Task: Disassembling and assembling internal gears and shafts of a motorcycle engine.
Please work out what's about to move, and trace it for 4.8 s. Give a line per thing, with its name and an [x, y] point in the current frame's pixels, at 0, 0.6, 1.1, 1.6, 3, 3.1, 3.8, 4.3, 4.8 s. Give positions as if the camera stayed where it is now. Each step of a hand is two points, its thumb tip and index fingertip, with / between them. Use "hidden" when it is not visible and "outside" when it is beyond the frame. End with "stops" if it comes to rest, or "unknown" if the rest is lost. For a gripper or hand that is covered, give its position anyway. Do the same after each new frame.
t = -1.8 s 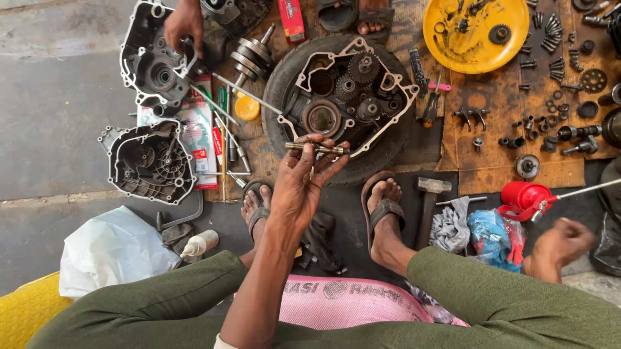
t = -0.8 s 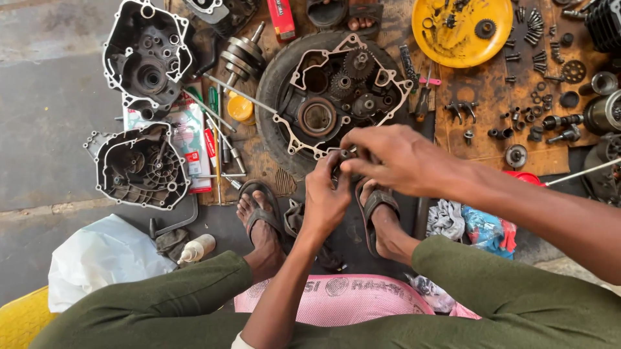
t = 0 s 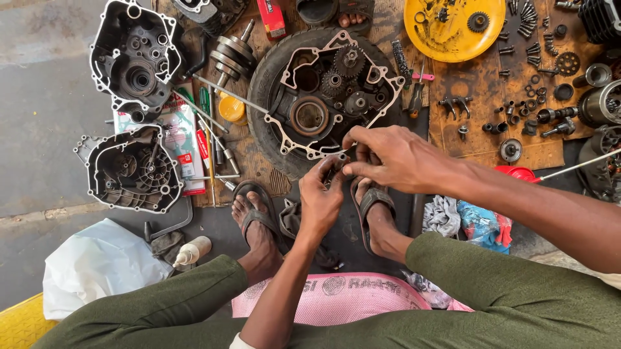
steel shift fork rod: [343, 161] [345, 159] [342, 155] [340, 150] [346, 136] [346, 134] [347, 136] [340, 124] [348, 122]
small dark shift fork: [329, 173] [322, 169] [320, 164] [314, 160] [334, 124] [341, 122] [338, 119] [332, 110] [330, 112]
left hand: [344, 169]/[344, 157] [335, 167]/[333, 147] [337, 166]/[331, 147] [333, 162]/[327, 151] [338, 125]/[338, 119] [342, 124]/[339, 122] [335, 123]/[339, 125] [328, 111]/[333, 110] [332, 112]/[333, 111]
right hand: [349, 172]/[349, 148] [350, 169]/[357, 158] [347, 168]/[355, 155] [344, 155]/[347, 144] [355, 154]/[352, 137] [354, 153]/[352, 136] [367, 129]/[376, 93] [378, 130]/[385, 101] [363, 140]/[361, 127]

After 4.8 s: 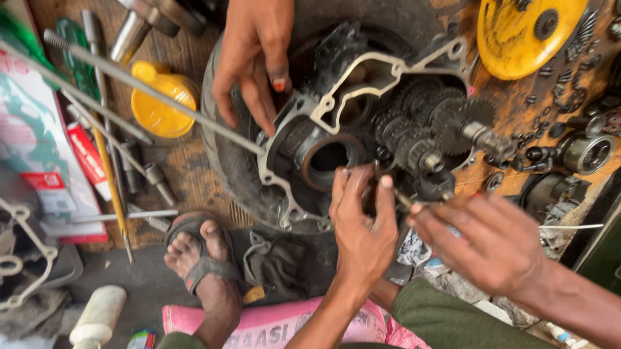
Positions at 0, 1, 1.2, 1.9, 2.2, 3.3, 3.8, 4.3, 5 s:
steel shift fork rod: [405, 201] [405, 214] [406, 212] [421, 230] [561, 219] [517, 234] [517, 235] [514, 236] [522, 226]
small dark shift fork: [376, 174] [380, 160] [381, 159] [380, 153] [387, 156] [391, 149] [390, 151] [389, 156] [385, 157]
left hand: [384, 179]/[378, 171] [378, 172]/[376, 162] [382, 171]/[379, 160] [374, 163]/[371, 155] [384, 166]/[378, 158] [389, 159]/[386, 147] [391, 152]/[393, 147] [391, 168]/[384, 147] [392, 166]/[379, 148]
right hand: [418, 229]/[424, 215] [418, 228]/[421, 217] [420, 234]/[423, 224] [440, 277]/[447, 253] [581, 208]/[577, 218] [518, 198]/[506, 190] [522, 197]/[512, 190] [522, 198]/[512, 189] [551, 181]/[532, 198]

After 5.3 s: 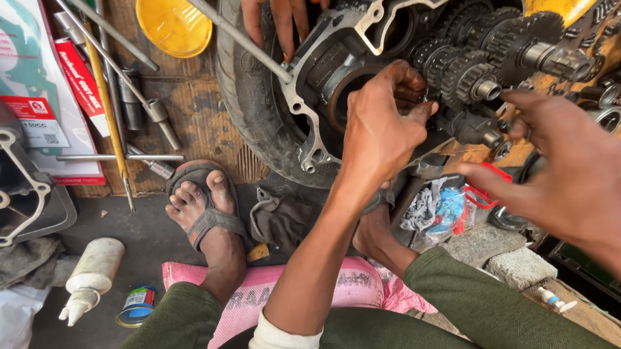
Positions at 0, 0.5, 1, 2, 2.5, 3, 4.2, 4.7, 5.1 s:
small dark shift fork: [423, 97] [422, 96] [419, 97] [423, 99] [419, 90] [418, 89] [416, 81] stops
dark grooved gear shift drum: [474, 127] [463, 126] [460, 127] [461, 129] [460, 120] [463, 116] [451, 111] stops
left hand: [432, 104]/[417, 86] [428, 103]/[415, 84] [426, 105]/[413, 82] [427, 105]/[419, 86] [427, 98]/[412, 77] [428, 96]/[407, 57] [424, 88]/[406, 63] [419, 91]/[405, 51] [422, 92]/[409, 56]
right hand: [490, 149]/[509, 108] [452, 153]/[488, 104] [454, 150]/[486, 109] [453, 150]/[485, 106] [455, 135]/[494, 109] [463, 134]/[497, 104] [466, 142]/[497, 94] stops

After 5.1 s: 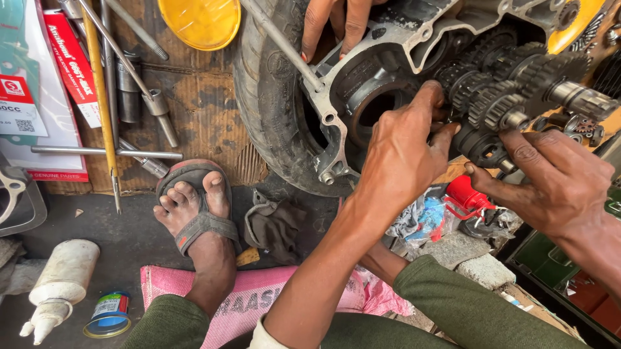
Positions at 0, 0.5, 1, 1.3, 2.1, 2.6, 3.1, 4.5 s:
small dark shift fork: [447, 116] [440, 117] [445, 121] [442, 121] [445, 129] [450, 129] [448, 129] hidden
steel hammer with dark handle: [407, 199] [407, 199] [407, 199] [407, 199] [407, 199] [407, 199] [407, 199] [418, 187]
dark grooved gear shift drum: [484, 148] [483, 150] [475, 149] [470, 147] [471, 150] [476, 141] [471, 141] [466, 128]
left hand: [449, 126]/[439, 92] [445, 128]/[431, 100] [448, 130]/[423, 93] [447, 129]/[424, 94] [440, 131]/[427, 97] [434, 133]/[428, 101] [444, 136]/[429, 106] [461, 147]/[439, 149]
right hand: [477, 171]/[508, 133] [478, 177]/[503, 142] [479, 173]/[503, 137] [474, 177]/[498, 137] [479, 178]/[501, 142] [484, 178]/[507, 133] [482, 176]/[502, 130] [392, 193]/[410, 192]

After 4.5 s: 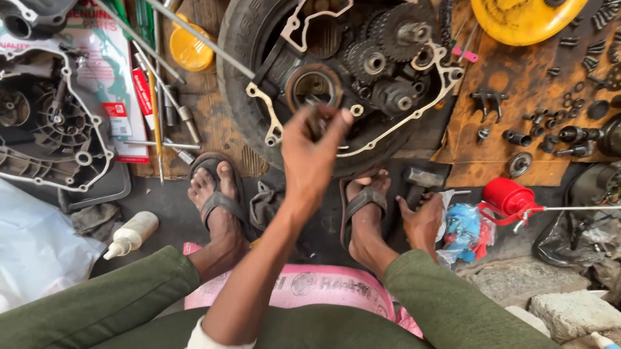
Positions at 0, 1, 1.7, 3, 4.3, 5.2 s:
steel shift fork rod: [314, 118] [324, 81] [324, 71] [331, 78] [332, 82] [328, 83]
steel hammer with dark handle: [419, 188] [412, 150] [415, 129] [408, 195] [372, 190] [372, 190]
dark grooved gear shift drum: [394, 97] [394, 97] [394, 97] [394, 97] [391, 110] [384, 108]
left hand: [350, 117]/[342, 123] [349, 97]/[329, 88] [354, 88]/[332, 85] [344, 92]/[337, 97] [341, 94]/[339, 94] [336, 95]/[335, 93]
right hand: [400, 198]/[424, 198] [398, 169]/[407, 189] [417, 154]/[418, 167] [414, 197]/[430, 202] [372, 124]/[402, 102] [379, 133]/[398, 105]

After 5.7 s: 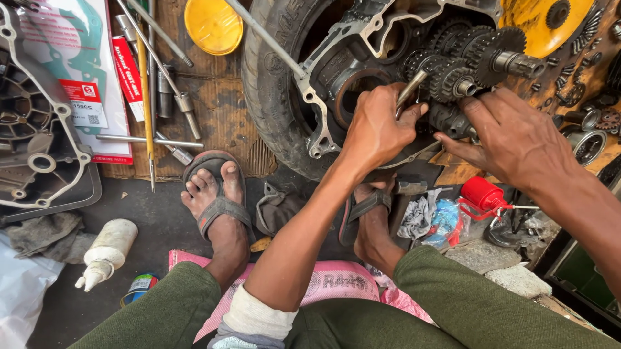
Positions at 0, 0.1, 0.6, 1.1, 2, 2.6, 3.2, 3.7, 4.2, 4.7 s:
steel shift fork rod: [410, 90] [412, 88] [411, 88] [410, 88] [399, 88] [401, 92] [398, 91] [392, 113] [358, 132] hidden
dark grooved gear shift drum: [450, 120] [449, 119] [447, 119] [449, 120] [456, 121] [456, 122] [466, 124] [466, 124] [460, 140] [456, 119]
left hand: [420, 105]/[408, 102] [420, 105]/[409, 99] [420, 105]/[409, 100] [420, 106]/[408, 101] [422, 109]/[408, 109] [420, 103]/[405, 109] [420, 108]/[406, 102] [412, 118]/[404, 113] [374, 144]/[370, 129] [357, 139]/[342, 116]
right hand: [444, 146]/[472, 111] [446, 145]/[468, 105] [448, 148]/[456, 106] [449, 146]/[458, 105] [451, 145]/[468, 102] [451, 145]/[468, 102] [451, 148]/[475, 105] [448, 161]/[483, 120] [446, 156]/[462, 127] [451, 133]/[472, 113]

